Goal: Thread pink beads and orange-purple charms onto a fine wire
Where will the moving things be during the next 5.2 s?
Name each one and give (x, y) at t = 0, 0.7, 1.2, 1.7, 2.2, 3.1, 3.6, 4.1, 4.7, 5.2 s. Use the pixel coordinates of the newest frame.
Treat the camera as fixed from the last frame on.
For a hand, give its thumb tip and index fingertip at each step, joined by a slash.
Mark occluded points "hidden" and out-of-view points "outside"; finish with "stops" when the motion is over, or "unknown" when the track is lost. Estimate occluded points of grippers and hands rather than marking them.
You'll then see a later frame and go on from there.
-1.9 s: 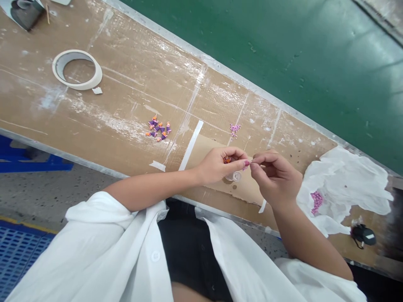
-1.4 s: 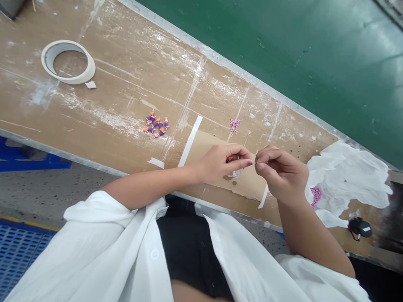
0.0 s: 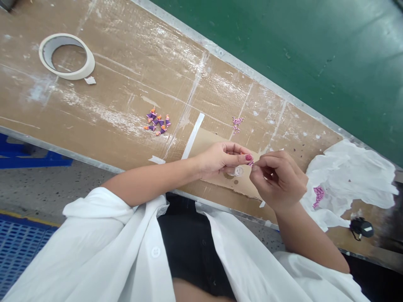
handful of orange-purple charms: (233, 156) (238, 153) (231, 175) (227, 159) (225, 149) (224, 144) (231, 149) (234, 153) (231, 150) (229, 147)
fine wire-like pick: (253, 164) hidden hidden hidden hidden hidden (252, 155) (256, 158) (258, 154) (241, 172)
orange-purple charm: hidden hidden (166, 127) (218, 110) (242, 146) (239, 144) (247, 153) (252, 157) (248, 150) (244, 150)
left hand: (265, 159)/(247, 158) (263, 156)/(253, 153) (273, 177)/(255, 175) (258, 160)/(248, 163) (249, 147)/(240, 151) (252, 144)/(240, 147) (262, 156)/(245, 158) (267, 158)/(248, 159) (255, 151)/(248, 154) (253, 148)/(242, 148)
right hand: (257, 162)/(255, 170) (261, 148)/(264, 149) (168, 128)/(167, 125) (222, 117)/(219, 118) (245, 147)/(248, 142) (248, 139)/(249, 142) (252, 155)/(251, 157) (253, 159)/(255, 161) (259, 161)/(263, 165) (245, 171)/(245, 176)

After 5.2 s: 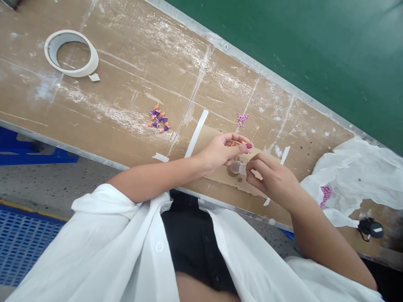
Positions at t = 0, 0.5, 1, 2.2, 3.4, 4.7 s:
fine wire-like pick: (246, 169) (256, 155) (254, 156) hidden (264, 145) (274, 161)
orange-purple charm: (249, 147) (250, 150) (252, 151) (255, 144) (252, 141) (261, 155)
left hand: (258, 145)/(247, 145) (265, 147)/(244, 148) (272, 149)/(245, 148) (273, 147)/(256, 142) (274, 143)/(251, 143) (286, 170)/(258, 154)
right hand: (249, 169)/(249, 174) (259, 153)/(259, 160) (256, 155)/(254, 161) (266, 135)/(269, 135) (253, 149)/(252, 157) (263, 161)/(266, 178)

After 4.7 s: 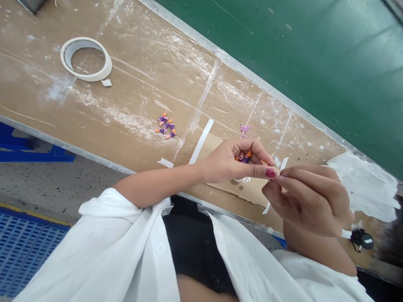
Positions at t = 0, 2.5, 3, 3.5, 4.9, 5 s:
handful of orange-purple charms: (244, 157) hidden hidden (255, 169) (243, 157) (241, 159)

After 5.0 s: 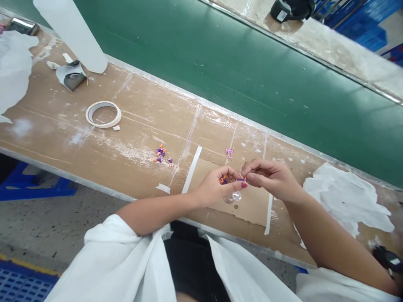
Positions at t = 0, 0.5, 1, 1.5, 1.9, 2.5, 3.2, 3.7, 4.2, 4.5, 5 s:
handful of orange-purple charms: (224, 179) (219, 171) (219, 168) (226, 178) (229, 180) (229, 182) (228, 178) (227, 178) (231, 182) (231, 182) (231, 186)
fine wire-like pick: hidden hidden hidden hidden (248, 185) (248, 186) (246, 188) (245, 193) (249, 190) (247, 190) (249, 197)
orange-purple charm: (243, 180) (230, 168) (230, 168) (241, 181) (244, 186) (245, 187) (241, 182) (240, 180) (242, 185) (243, 186) (244, 193)
left hand: (253, 184)/(239, 183) (240, 170)/(229, 172) (240, 169)/(227, 168) (254, 185)/(238, 184) (257, 186)/(242, 189) (252, 186)/(243, 189) (250, 182)/(242, 179) (252, 182)/(239, 180) (257, 186)/(242, 186) (258, 188)/(242, 186) (262, 196)/(243, 192)
right hand: (246, 174)/(243, 176) (239, 156)/(237, 158) (234, 160)/(234, 165) (244, 181)/(242, 185) (248, 186)/(248, 188) (246, 189)/(248, 190) (250, 196)/(251, 200) (248, 195)/(249, 199) (249, 190)/(251, 195) (249, 191)/(249, 196) (249, 197)/(250, 202)

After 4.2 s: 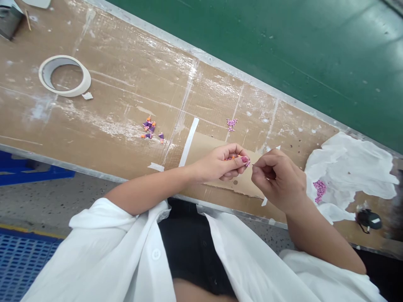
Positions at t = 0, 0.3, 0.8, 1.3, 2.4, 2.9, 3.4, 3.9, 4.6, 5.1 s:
handful of orange-purple charms: (232, 158) (232, 157) (231, 162) (231, 174) (216, 148) (219, 147) (222, 150) (226, 153) (227, 155) (229, 157)
fine wire-like pick: (253, 165) (251, 166) (252, 173) hidden hidden hidden hidden hidden (251, 161) (251, 163)
orange-purple charm: (246, 160) (246, 162) (247, 170) (251, 170) hidden hidden hidden hidden hidden hidden
orange-purple charm: (161, 136) (161, 136) (161, 136) (161, 136) (237, 137) (237, 145) (233, 145) (245, 157) (245, 157) (246, 161)
left hand: (265, 161)/(245, 162) (267, 163)/(245, 162) (271, 173)/(245, 169) (264, 166)/(249, 168) (245, 138)/(227, 150) (234, 143)/(229, 149) (232, 142)/(228, 145) (257, 154)/(240, 159) (259, 164)/(244, 161) (263, 166)/(243, 165)
right hand: (253, 166)/(254, 172) (252, 166)/(252, 173) (252, 173)/(253, 179) (264, 154)/(270, 153) (236, 137)/(238, 140) (250, 146)/(244, 135) (235, 131)/(233, 134) (248, 150)/(250, 155) (248, 164)/(249, 162) (249, 163)/(251, 167)

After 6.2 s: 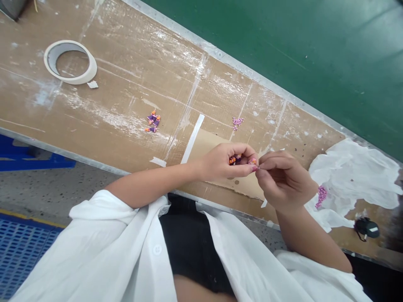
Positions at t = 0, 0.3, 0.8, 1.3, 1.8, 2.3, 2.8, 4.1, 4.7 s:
handful of orange-purple charms: (237, 159) (233, 152) (232, 145) (234, 157) (233, 163) (227, 168) (234, 164) (231, 167) hidden
fine wire-like pick: (259, 167) (261, 165) (241, 170) (258, 159) (252, 162) (250, 163) hidden hidden hidden
orange-purple charm: (254, 164) (253, 153) (243, 142) (248, 153) (249, 156) (248, 157) (247, 152) hidden hidden
orange-purple charm: hidden hidden hidden hidden hidden hidden hidden (198, 121) (244, 145)
left hand: (265, 175)/(251, 168) (268, 159)/(251, 158) (257, 143)/(243, 147) (266, 151)/(245, 159) (266, 153)/(242, 164) (269, 155)/(241, 164) (268, 152)/(248, 157) (257, 149)/(244, 166) (251, 134)/(240, 156)
right hand: (255, 168)/(258, 173) (262, 167)/(266, 171) (243, 171)/(245, 178) (262, 159)/(262, 167) (252, 161)/(251, 169) (250, 161)/(248, 170) (255, 130)/(253, 133) (203, 119)/(200, 121) (244, 148)/(243, 149)

